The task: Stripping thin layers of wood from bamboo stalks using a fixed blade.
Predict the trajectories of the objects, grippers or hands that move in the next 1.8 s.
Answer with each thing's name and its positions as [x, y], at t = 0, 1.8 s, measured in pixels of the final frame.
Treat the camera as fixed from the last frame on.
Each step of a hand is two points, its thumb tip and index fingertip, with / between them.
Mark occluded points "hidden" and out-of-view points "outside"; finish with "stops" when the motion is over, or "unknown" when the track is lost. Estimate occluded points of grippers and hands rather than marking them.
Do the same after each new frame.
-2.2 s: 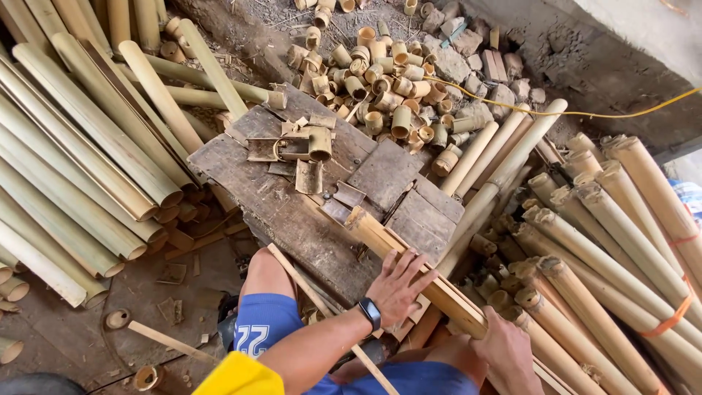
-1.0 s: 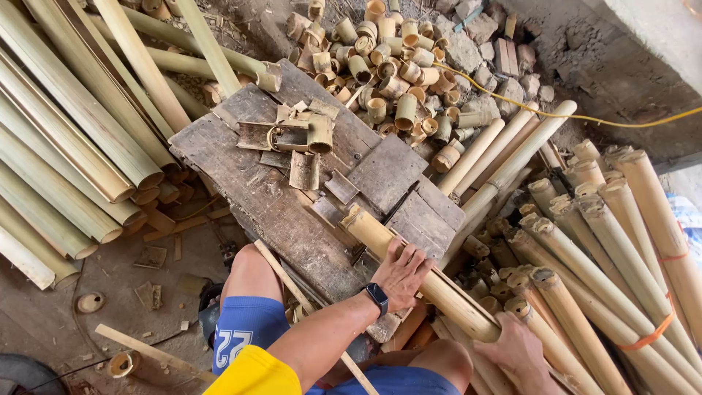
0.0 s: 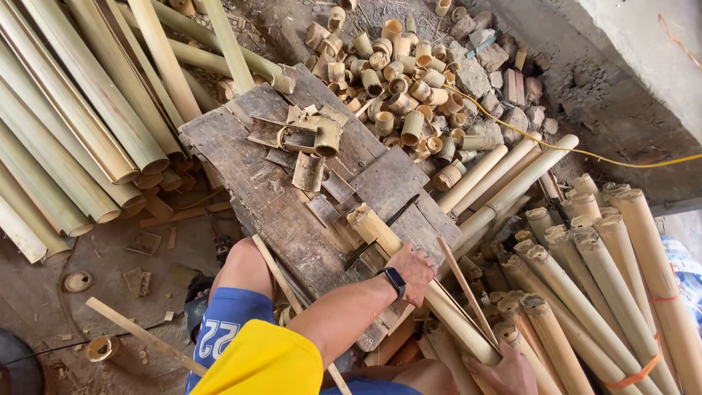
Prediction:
tan bamboo stalk: [439, 301] [443, 327]
thin bamboo measuring strip: [469, 296] [457, 313]
left hand: [417, 300]/[425, 270] [419, 304]/[429, 291]
right hand: [465, 360]/[494, 343] [485, 352]/[481, 355]

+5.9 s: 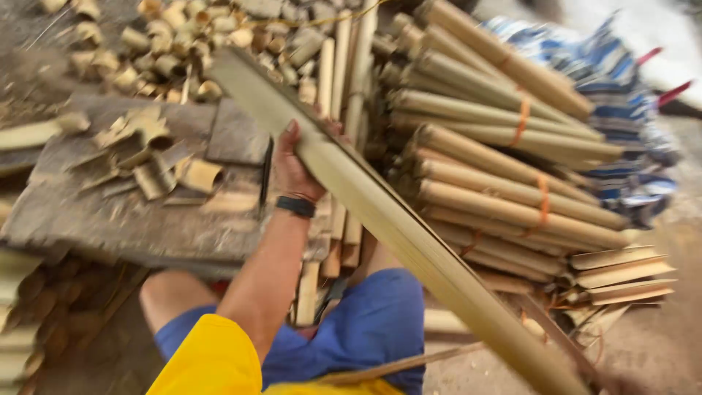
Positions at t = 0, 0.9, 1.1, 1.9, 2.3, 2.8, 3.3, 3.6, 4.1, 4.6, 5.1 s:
greenish split bamboo stalk: [389, 219] [235, 236] [264, 230] [249, 247] [234, 253] [225, 262] [261, 259] [335, 231] [367, 214] [362, 215] [366, 209]
thin bamboo measuring strip: hidden hidden [296, 343] [249, 289] [220, 255] [235, 266] [261, 265] [320, 235] [363, 208] [362, 209] [368, 204]
left hand: [286, 123]/[319, 110] outside/[2, 250] outside/[19, 259] outside outside [14, 334]/[32, 312] [42, 309]/[70, 283] [188, 223]/[179, 215] [311, 219]/[313, 196] [310, 214]/[309, 202] [312, 220]/[312, 199]

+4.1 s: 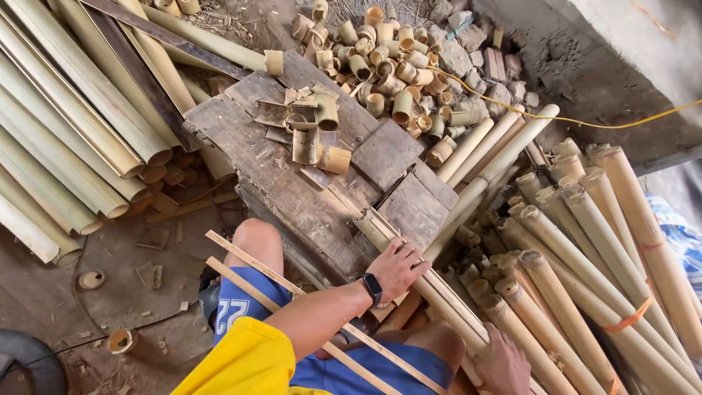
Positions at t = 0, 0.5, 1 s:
right hand: [474, 361]/[491, 324] [477, 366]/[490, 326] [488, 359]/[511, 341]

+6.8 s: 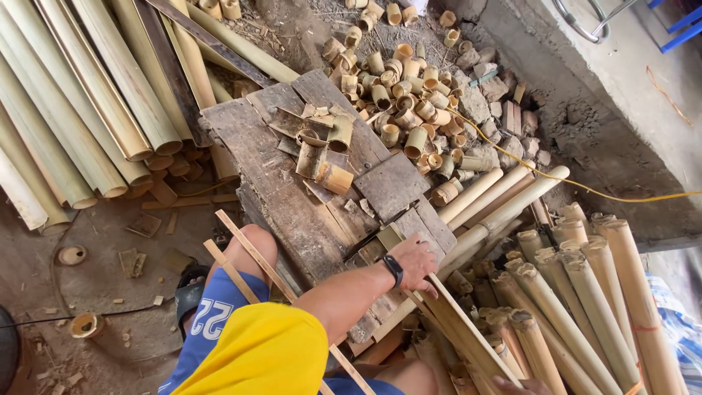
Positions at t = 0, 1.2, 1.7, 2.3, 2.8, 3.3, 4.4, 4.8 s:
greenish split bamboo stalk: [466, 332] [466, 330] [650, 344] [373, 229] [363, 255] [374, 278] [448, 337] [440, 320]
thin bamboo measuring strip: [472, 327] [493, 341] [470, 309] [439, 266] [357, 260] [369, 294] [435, 324] [441, 314]
left hand: [433, 297]/[427, 271] [453, 308]/[458, 301] [547, 377]/[547, 326] [369, 220]/[380, 217] [342, 205]/[350, 205] [322, 209]/[331, 214] [389, 248]/[383, 252] [408, 296]/[422, 282]

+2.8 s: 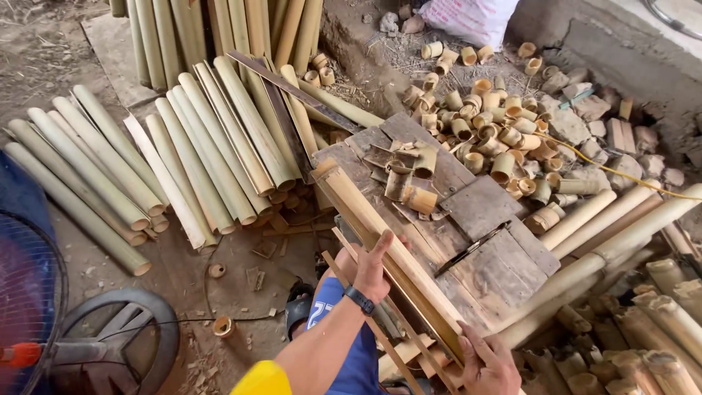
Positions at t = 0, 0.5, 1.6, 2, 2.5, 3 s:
greenish split bamboo stalk: [411, 280] [425, 304] [511, 369] [503, 352] [496, 345] [496, 344]
thin bamboo measuring strip: [406, 285] [421, 319] [495, 355] [504, 346] [502, 342] [500, 339]
left hand: [387, 233]/[396, 233] [371, 239]/[381, 243] [440, 275]/[435, 279] [463, 324]/[477, 309] [451, 317]/[479, 304] [451, 319]/[481, 300]
right hand: [462, 336]/[467, 321] [458, 335]/[465, 327] [488, 384]/[514, 348] outside/[545, 384] outside/[554, 382] outside/[558, 388]

